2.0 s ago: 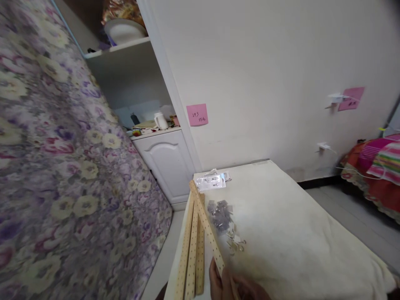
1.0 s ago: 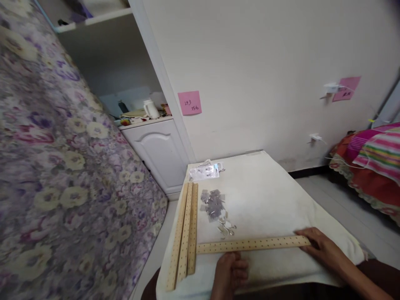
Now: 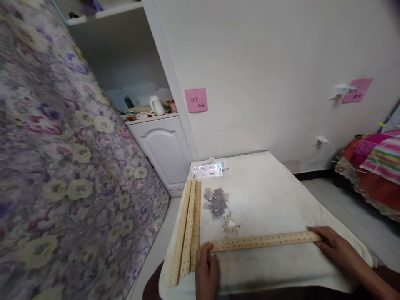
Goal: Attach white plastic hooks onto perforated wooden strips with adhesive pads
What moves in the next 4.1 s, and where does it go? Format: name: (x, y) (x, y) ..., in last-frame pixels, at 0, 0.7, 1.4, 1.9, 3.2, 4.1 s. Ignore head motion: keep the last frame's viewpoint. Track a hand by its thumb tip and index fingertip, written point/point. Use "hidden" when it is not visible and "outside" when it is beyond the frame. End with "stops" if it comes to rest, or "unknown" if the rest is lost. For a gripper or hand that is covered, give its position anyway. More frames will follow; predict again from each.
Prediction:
white plastic hook: hidden (225, 224) (224, 226) (217, 239) (220, 267) (214, 245)
left hand: (212, 256)/(212, 246) (211, 254)/(210, 242) (211, 254)/(211, 243) (213, 241)/(214, 238) (217, 257)/(220, 265) (214, 260)/(212, 251)
right hand: (315, 241)/(307, 229) (234, 233)/(232, 232) (231, 227)/(229, 229) (223, 241)/(225, 244) (220, 258)/(221, 254) (216, 242)/(215, 240)

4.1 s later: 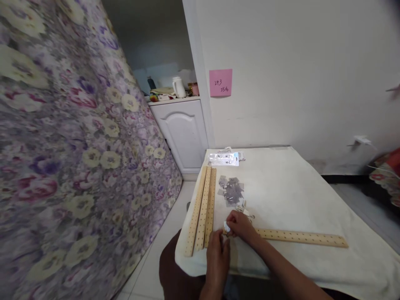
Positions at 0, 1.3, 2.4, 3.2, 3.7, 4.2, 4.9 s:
right hand: (229, 224)/(229, 223) (233, 224)/(229, 225) (231, 225)/(230, 225) (231, 225)/(229, 223) (240, 223)/(237, 219) (281, 239)/(275, 231) (273, 236)/(269, 228)

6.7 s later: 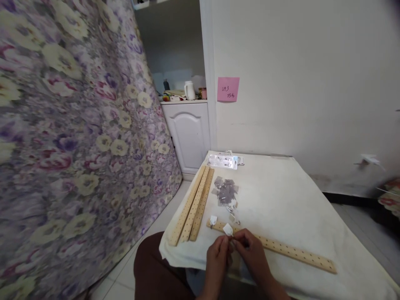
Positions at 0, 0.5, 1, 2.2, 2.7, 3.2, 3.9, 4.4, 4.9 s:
white plastic hook: (228, 230) (226, 238) (231, 240) (228, 225) stops
left hand: (228, 238)/(233, 243) (229, 238)/(229, 244) (235, 242)/(231, 251) (224, 239)/(227, 230) stops
right hand: (234, 240)/(235, 242) (233, 252)/(233, 254) (236, 238)/(234, 238) (233, 221)/(231, 224) (234, 221)/(231, 224) (233, 221)/(231, 224) (233, 226)/(230, 223) stops

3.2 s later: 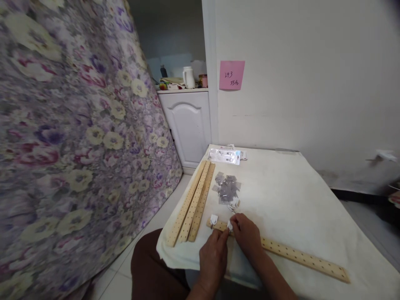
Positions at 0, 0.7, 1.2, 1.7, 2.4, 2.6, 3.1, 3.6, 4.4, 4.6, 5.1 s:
white plastic hook: hidden hidden hidden hidden hidden hidden hidden (232, 210) (254, 241) (258, 245) (270, 267)
left hand: (222, 242)/(229, 230) (223, 242)/(230, 231) (222, 242)/(229, 230) (222, 242)/(228, 230) (221, 243)/(229, 228) (221, 243)/(229, 228) (221, 243)/(228, 229) (221, 241)/(224, 228) (246, 238)/(259, 251) (256, 242)/(261, 258) (268, 268)/(267, 277)
right hand: (235, 221)/(232, 224) (235, 227)/(232, 223) (234, 227)/(231, 224) (235, 226)/(232, 222) (236, 227)/(233, 224) (236, 228)/(233, 225) (239, 225)/(236, 223) (240, 220)/(238, 219) (266, 244)/(257, 244) (271, 250)/(261, 248) (272, 257)/(271, 257)

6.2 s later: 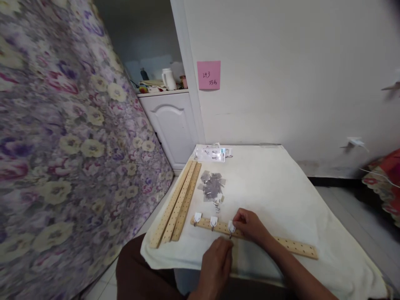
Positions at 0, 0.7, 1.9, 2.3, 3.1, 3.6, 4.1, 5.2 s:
white plastic hook: hidden hidden hidden hidden hidden (217, 204) (217, 204) (239, 216)
left hand: (229, 250)/(235, 251) (225, 251)/(230, 237) (224, 248)/(231, 228) (224, 249)/(231, 229) (223, 247)/(230, 229) (224, 241)/(230, 236) unknown
right hand: (236, 224)/(237, 224) (236, 222)/(233, 223) (235, 223)/(233, 224) (234, 228)/(233, 224) (235, 228)/(233, 223) (238, 216)/(237, 216) (241, 214)/(241, 215) (246, 218)/(241, 208)

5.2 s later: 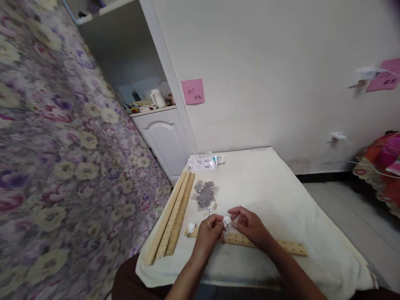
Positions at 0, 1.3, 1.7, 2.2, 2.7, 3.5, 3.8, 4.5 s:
white plastic hook: (227, 223) (235, 243) (240, 231) (242, 234) stops
left hand: (224, 222)/(226, 223) (229, 237)/(229, 234) (237, 266)/(241, 266) (238, 264)/(244, 267) (237, 262)/(244, 249) (236, 264)/(244, 242) stops
right hand: (234, 225)/(229, 215) (234, 244)/(237, 244) (240, 230)/(239, 227) (244, 229)/(244, 230) (246, 231)/(246, 233) (247, 232)/(247, 234) (246, 231)/(246, 234) (245, 237)/(246, 235)

